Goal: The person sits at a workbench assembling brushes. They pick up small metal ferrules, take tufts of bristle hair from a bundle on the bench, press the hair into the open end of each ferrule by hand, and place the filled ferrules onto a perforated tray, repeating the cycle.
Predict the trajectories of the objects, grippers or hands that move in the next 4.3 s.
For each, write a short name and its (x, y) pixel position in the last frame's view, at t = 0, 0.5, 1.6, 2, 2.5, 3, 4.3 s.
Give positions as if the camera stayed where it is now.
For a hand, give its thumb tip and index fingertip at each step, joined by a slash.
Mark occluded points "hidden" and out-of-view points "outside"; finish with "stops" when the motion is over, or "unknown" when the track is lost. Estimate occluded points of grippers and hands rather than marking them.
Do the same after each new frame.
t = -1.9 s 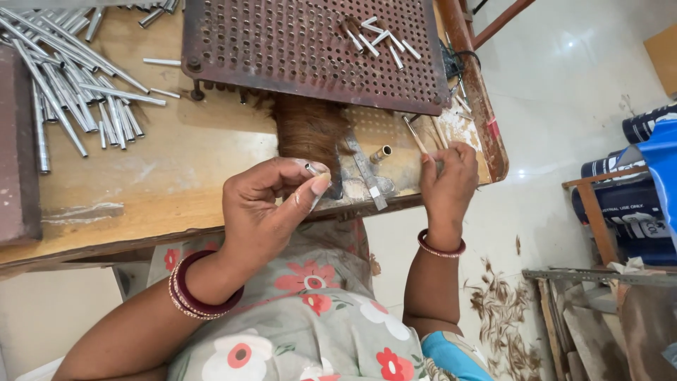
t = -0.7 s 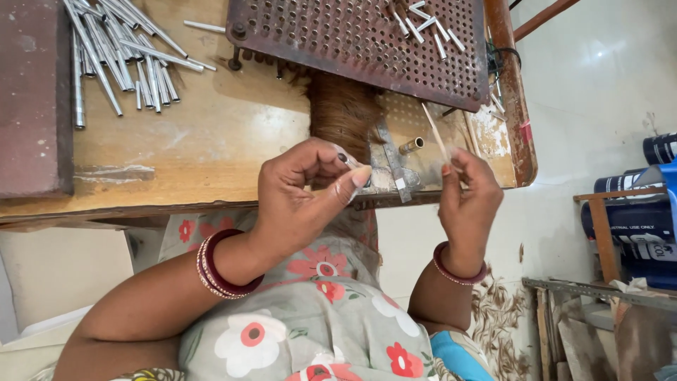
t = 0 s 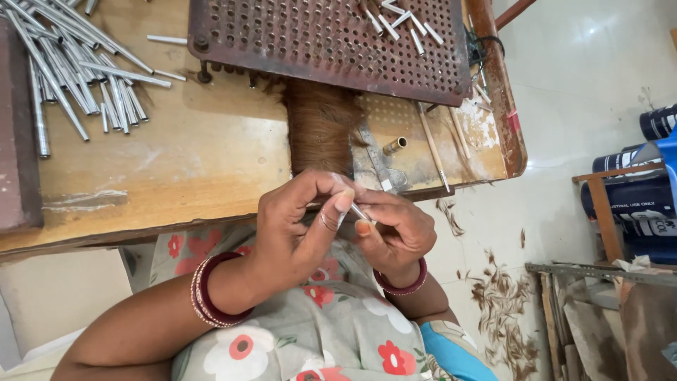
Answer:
small metal ferrule: (360, 213) (353, 216) (402, 204) (392, 212) (394, 200) hidden hidden
left hand: (343, 196)/(343, 196) (337, 189)/(336, 198) (362, 250)/(362, 236) (351, 239)/(359, 225) (365, 252)/(369, 232) (306, 191)/(296, 116) (310, 171)/(306, 119)
right hand: (360, 225)/(369, 208) (353, 229)/(368, 217) (400, 217)/(409, 209) (398, 219)/(399, 213) (404, 207)/(404, 199) (363, 147)/(372, 118) (344, 145)/(346, 138)

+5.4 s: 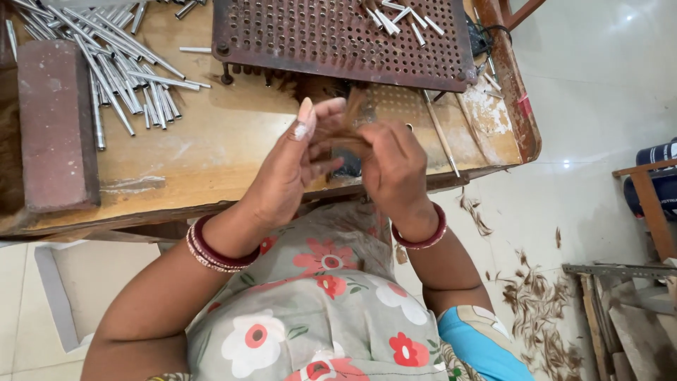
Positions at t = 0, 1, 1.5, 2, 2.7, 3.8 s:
shallow white cardboard box: (95, 288) (95, 288) (95, 288) (95, 288) (95, 288) (165, 269)
small tuft of brown hair: (344, 138) (279, 122) (285, 123) (298, 146) hidden hidden
left hand: (304, 114)/(338, 107) (259, 102)/(272, 123) (265, 100)/(278, 124) (284, 122)/(297, 141) (196, 225)/(207, 224) (200, 299)/(210, 301)
right hand: (360, 142)/(360, 131) (382, 90)/(383, 79) (412, 104)/(397, 91) (434, 123)/(425, 110) (297, 241)/(287, 239) (413, 147)/(426, 114)

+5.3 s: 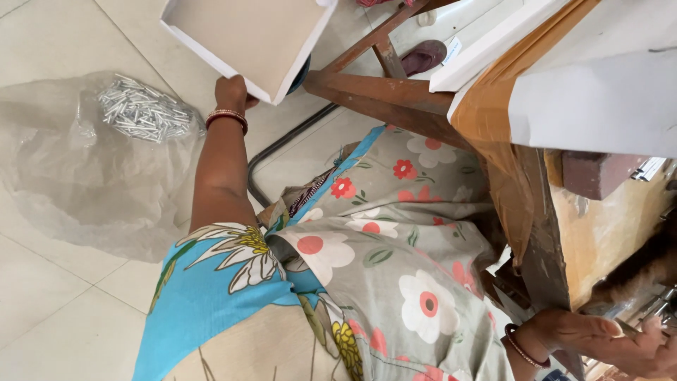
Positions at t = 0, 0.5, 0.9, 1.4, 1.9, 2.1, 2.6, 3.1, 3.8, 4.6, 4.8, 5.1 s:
shallow white cardboard box: (252, 26) (446, 233) stops
bundle of brown bristle hair: (633, 270) (633, 270) (633, 270) (633, 270) (633, 270) (633, 270) (633, 270) (633, 270) (633, 270) (574, 249) stops
left hand: (240, 77)/(246, 75) (210, 83)/(179, 88) (269, 74)/(236, 43) (490, 232)/(545, 258) (631, 224)/outside (609, 217)/outside (618, 233)/outside outside outside (534, 259)/(623, 234) (539, 261)/(605, 242) (544, 260)/(603, 244)
right hand: (633, 349)/(673, 340) (610, 307)/(639, 294) (620, 365)/(641, 348) outside (633, 355)/(656, 365) (627, 340)/(646, 350) (638, 352)/(662, 359) (659, 316)/outside outside (627, 268)/(631, 269) (602, 280)/(615, 269) (557, 297)/(583, 286)

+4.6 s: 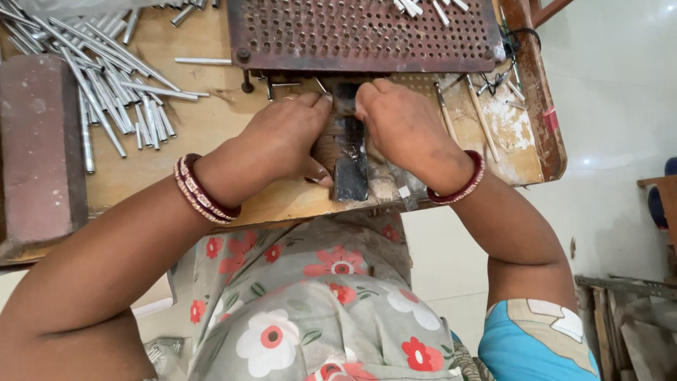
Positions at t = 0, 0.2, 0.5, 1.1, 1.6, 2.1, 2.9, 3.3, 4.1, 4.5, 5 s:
bundle of brown bristle hair: (326, 148) (325, 149) (328, 148) (321, 153) (319, 153) (318, 153) (317, 150) (318, 149) (315, 134) (326, 149) (330, 144)
left hand: (319, 185)/(323, 105) (322, 182)/(322, 124) (323, 177)/(322, 127) (318, 182)/(318, 120) (314, 183)/(311, 119) (313, 183)/(308, 122) (312, 180)/(304, 120) (314, 181)/(306, 119) (325, 157)/(301, 95) (306, 122)/(305, 83) (305, 93)/(315, 70)
right hand: (362, 109)/(367, 104) (381, 127)/(373, 113) (375, 176)/(369, 150) (442, 168)/(439, 167) (473, 159)/(477, 151) (545, 159)/(567, 146) (484, 112)/(493, 103) (488, 119)/(496, 114) (332, 118)/(340, 116) (340, 125)/(331, 97) (352, 152)/(354, 98)

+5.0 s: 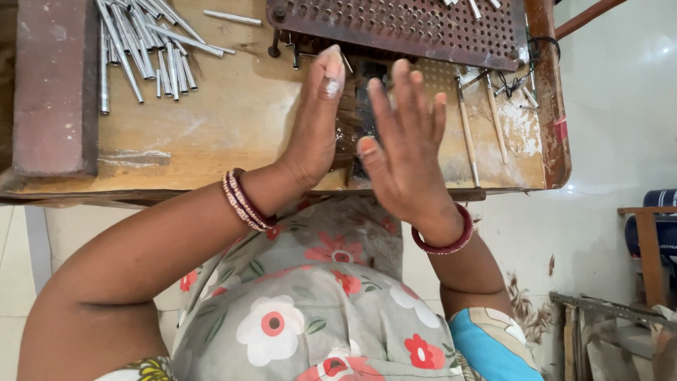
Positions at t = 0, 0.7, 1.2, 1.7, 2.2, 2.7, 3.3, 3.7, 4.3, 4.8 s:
perforated red-brown tray: (400, 29) (400, 29) (400, 29) (400, 29) (400, 29) (400, 29) (400, 29) (422, 12) outside (402, 19)
bundle of brown bristle hair: (347, 129) (341, 128) (338, 126) (338, 126) (340, 116) (355, 115) (354, 107) stops
flat black comb: (366, 114) (366, 114) (366, 114) (363, 126) (370, 119) (397, 121) (403, 109) stops
left hand: (330, 71)/(339, 50) (311, 110)/(320, 68) (272, 127)/(309, 84) (312, 137)/(314, 99) (332, 158)/(339, 146) (342, 156)/(347, 143) (344, 155)/(350, 133) (314, 38)/outside outside (255, 46)/(265, 2)
right hand: (368, 142)/(378, 85) (381, 160)/(373, 103) (352, 175)/(370, 134) (346, 185)/(361, 164) (345, 188)/(345, 174) (356, 190)/(366, 170) (428, 187)/(434, 185) (514, 61)/(541, 41) (538, 52)/(545, 45) (522, 83)/(531, 76)

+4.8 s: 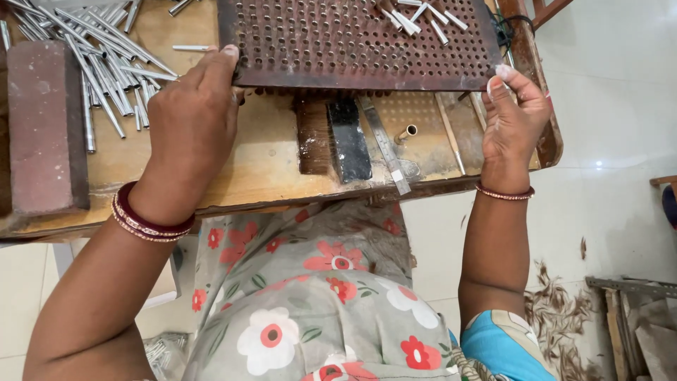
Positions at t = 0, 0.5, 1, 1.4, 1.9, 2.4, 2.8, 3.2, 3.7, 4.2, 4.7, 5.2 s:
perforated red-brown tray: (360, 42) (359, 53) (358, 47) (372, 37) (360, 37) (360, 39) (356, 53) (356, 53) (356, 53) (356, 53) (354, 46) (350, 62)
bundle of brown bristle hair: (313, 135) (313, 135) (313, 135) (313, 135) (313, 135) (313, 135) (313, 135) (321, 133) (332, 146) (321, 144) stops
flat black comb: (349, 140) (349, 140) (349, 140) (349, 140) (349, 140) (349, 140) (340, 122) (341, 127) (353, 147) (356, 151) stops
left hand: (228, 89)/(229, 52) (241, 107)/(231, 62) (231, 77)/(230, 59) (247, 42)/(230, 37) (241, 54)/(230, 48) (251, 80)/(234, 33) (314, 154)/(298, 94) (319, 177)/(316, 77) (326, 186)/(327, 138) (327, 163)/(318, 102) (241, 50)/(239, 25) (236, 111)/(220, 70)
right hand: (495, 79)/(503, 72) (493, 95)/(508, 87) (480, 79)/(495, 61) (482, 57)/(499, 39) (471, 67)/(485, 51) (465, 74)/(494, 53) (347, 182)/(362, 146) (352, 185)/(364, 155) (367, 207)/(377, 179) (451, 114)/(470, 91) (477, 61)/(495, 49) (474, 71)/(490, 53)

